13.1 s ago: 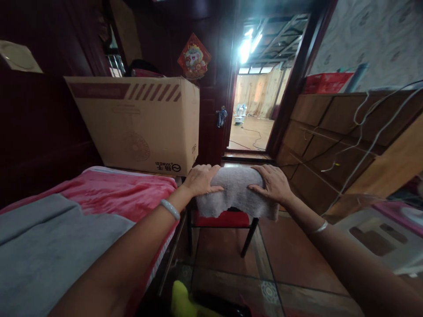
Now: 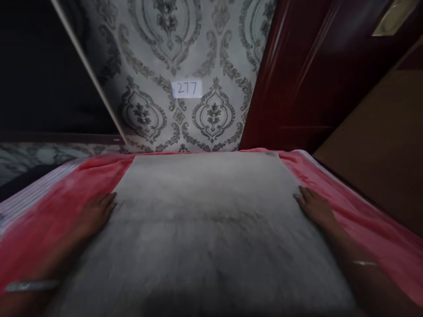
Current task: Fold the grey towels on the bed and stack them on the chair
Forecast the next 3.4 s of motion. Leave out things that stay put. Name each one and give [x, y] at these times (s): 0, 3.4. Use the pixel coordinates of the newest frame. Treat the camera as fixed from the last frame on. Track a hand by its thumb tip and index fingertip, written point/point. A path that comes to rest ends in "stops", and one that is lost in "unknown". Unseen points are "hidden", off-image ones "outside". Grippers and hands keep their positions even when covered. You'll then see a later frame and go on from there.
left hand: [112, 203]/[113, 195] [135, 239]/[136, 215]
right hand: [294, 195]/[295, 188] [274, 236]/[272, 215]

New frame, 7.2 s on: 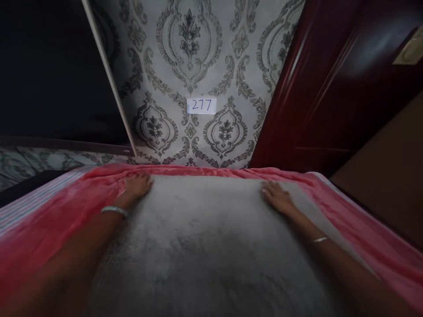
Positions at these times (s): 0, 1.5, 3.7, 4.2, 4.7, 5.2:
large grey plush towel: [215, 242] [215, 242] [215, 242] [229, 252] [228, 278] [225, 303]
left hand: [153, 180]/[153, 177] [169, 180]/[169, 175] [105, 254]/[113, 234] unknown
right hand: [262, 191]/[261, 185] [265, 191]/[262, 183] [363, 281]/[358, 263] [402, 298]/[400, 299] outside outside

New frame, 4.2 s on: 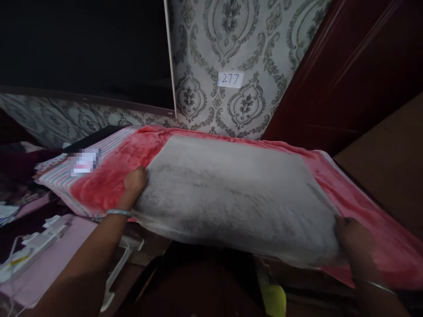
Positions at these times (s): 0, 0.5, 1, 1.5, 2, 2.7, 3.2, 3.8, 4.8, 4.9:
right hand: [337, 213]/[339, 219] [351, 226]/[353, 234] [353, 229]/[355, 234] [359, 240]/[361, 241] [305, 209]/[306, 199] [282, 198]/[280, 188] [311, 204]/[312, 197] [296, 210]/[296, 200] [242, 202]/[237, 190] [232, 202]/[227, 190]

